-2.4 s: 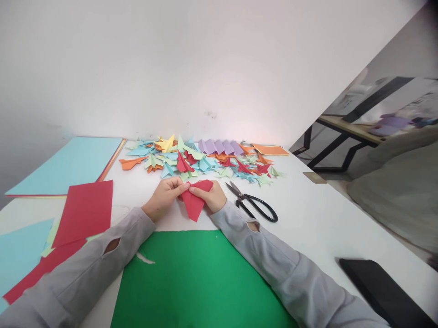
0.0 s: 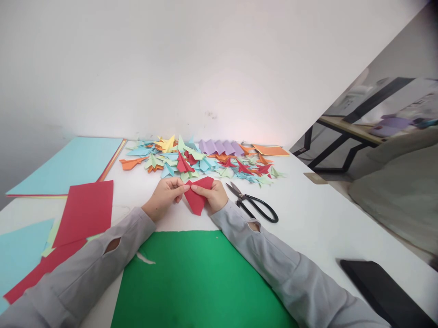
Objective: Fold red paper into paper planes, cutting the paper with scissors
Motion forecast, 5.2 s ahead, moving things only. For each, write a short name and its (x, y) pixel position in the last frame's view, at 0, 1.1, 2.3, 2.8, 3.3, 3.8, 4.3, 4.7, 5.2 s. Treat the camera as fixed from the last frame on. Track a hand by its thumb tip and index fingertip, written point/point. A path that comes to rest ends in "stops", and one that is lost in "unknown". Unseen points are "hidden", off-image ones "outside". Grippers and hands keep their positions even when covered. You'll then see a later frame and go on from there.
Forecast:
folded red paper plane: (198, 194) (194, 174) (197, 177) (200, 176) (200, 179) (199, 181) stops
left hand: (192, 185)/(184, 192) (187, 179)/(182, 181) (192, 185)/(187, 184) (191, 191)/(190, 183) (191, 191)/(192, 184) (193, 194)/(192, 184) (194, 196)/(191, 192) stops
right hand: (191, 185)/(193, 189) (192, 181)/(194, 188) (190, 185)/(193, 184) (193, 183)/(196, 182) (191, 187)/(192, 179) (192, 188)/(193, 180) (192, 193)/(191, 185) stops

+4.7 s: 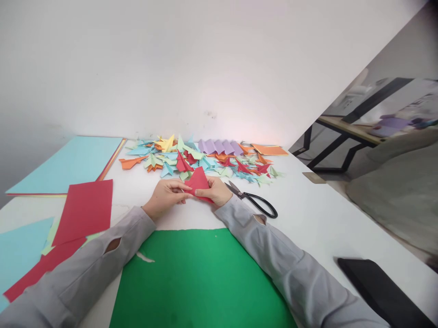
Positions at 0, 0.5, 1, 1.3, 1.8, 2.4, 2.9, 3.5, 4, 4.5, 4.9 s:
folded red paper plane: (198, 182) (199, 182) (199, 182) (200, 181) (198, 182) (191, 172) (192, 172) (192, 172) (193, 173) (195, 174) (193, 177)
left hand: (195, 196)/(192, 192) (195, 197)/(192, 190) (195, 197)/(192, 192) (193, 187)/(188, 170) (194, 188)/(188, 193) (188, 178)/(184, 182) (190, 181)/(187, 187) (189, 182)/(185, 189) (191, 186)/(184, 192) (191, 182)/(187, 190) (194, 190)/(191, 198)
right hand: (192, 193)/(191, 185) (193, 193)/(192, 183) (192, 194)/(192, 184) (191, 190)/(191, 181) (189, 189)/(189, 182) (195, 179)/(197, 182) (195, 179)/(196, 183) (195, 180)/(195, 184) stops

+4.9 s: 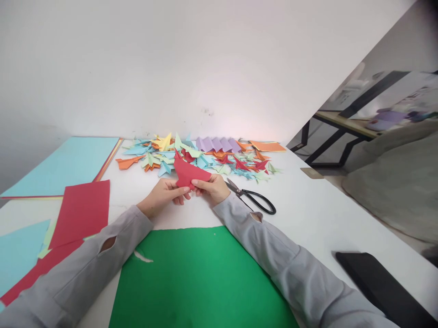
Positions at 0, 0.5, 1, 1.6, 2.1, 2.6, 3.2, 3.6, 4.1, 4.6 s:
left hand: (191, 188)/(188, 197) (196, 191)/(187, 197) (191, 183)/(187, 197) (194, 188)/(188, 196) (195, 188)/(188, 197) (196, 188)/(186, 195) (197, 189)/(187, 195) (197, 189)/(187, 195) (196, 191)/(188, 196) (194, 197)/(187, 201)
right hand: (190, 181)/(193, 185) (189, 182)/(192, 190) (189, 180)/(192, 187) (191, 177)/(192, 188) (194, 174)/(194, 190) (193, 175)/(193, 189) (188, 182)/(191, 189) (192, 175)/(193, 189) (189, 181)/(194, 190) (183, 186)/(190, 202)

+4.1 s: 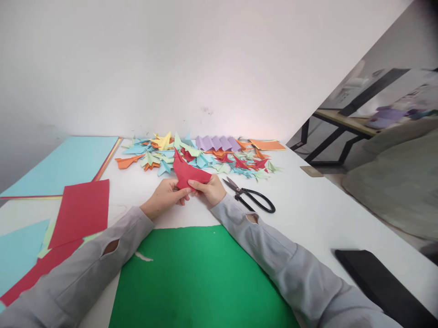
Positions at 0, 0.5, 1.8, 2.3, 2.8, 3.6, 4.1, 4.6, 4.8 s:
left hand: (196, 191)/(188, 195) (193, 196)/(186, 200) (194, 188)/(186, 195) (194, 190)/(184, 193) (195, 191)/(187, 197) (195, 191)/(186, 199) (194, 192)/(186, 200) stops
right hand: (188, 180)/(194, 189) (182, 185)/(189, 201) (184, 183)/(197, 204) (184, 186)/(196, 202) (190, 173)/(196, 200) (188, 179)/(198, 201) (186, 181)/(195, 199) (184, 186)/(187, 204) (184, 186)/(186, 203)

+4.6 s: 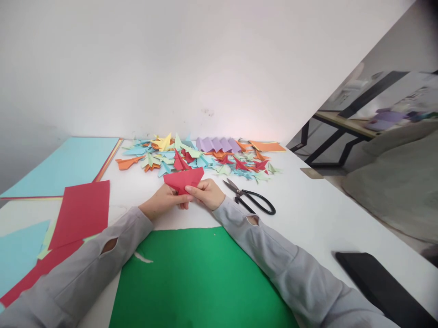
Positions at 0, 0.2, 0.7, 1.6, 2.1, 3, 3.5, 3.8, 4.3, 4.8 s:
folded red paper plane: (183, 179) (184, 180) (182, 180) (186, 183) (185, 181) (193, 179) stops
left hand: (196, 198)/(187, 206) (195, 197)/(187, 204) (193, 195)/(185, 203) (194, 195)/(187, 204) (193, 193)/(184, 205) (192, 186)/(183, 197) (194, 190)/(188, 195) (194, 187)/(184, 197) (191, 183)/(178, 198) (184, 176)/(178, 192)
right hand: (185, 187)/(187, 206) (185, 188)/(186, 204) (185, 185)/(195, 201) (194, 173)/(195, 201) (202, 167)/(197, 201) (180, 193)/(185, 205) stops

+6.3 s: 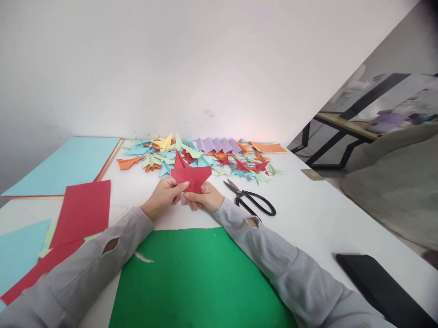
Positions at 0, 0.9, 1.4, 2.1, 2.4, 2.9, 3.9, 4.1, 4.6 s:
folded red paper plane: (192, 178) (188, 182) (188, 180) (189, 177) (187, 177) (186, 177) (192, 175) (191, 180) (189, 188)
left hand: (193, 183)/(178, 200) (197, 195)/(191, 203) (196, 196)/(190, 200) (195, 191)/(184, 199) (193, 190)/(184, 197) (192, 188)/(183, 195) (184, 176)/(178, 189) (181, 174)/(176, 187) (180, 172)/(178, 185)
right hand: (182, 193)/(186, 204) (192, 177)/(193, 205) (189, 180)/(196, 201) (200, 168)/(197, 200) (194, 173)/(193, 201) (198, 170)/(192, 197) (189, 181)/(192, 192) (186, 185)/(187, 195) (188, 184)/(185, 193)

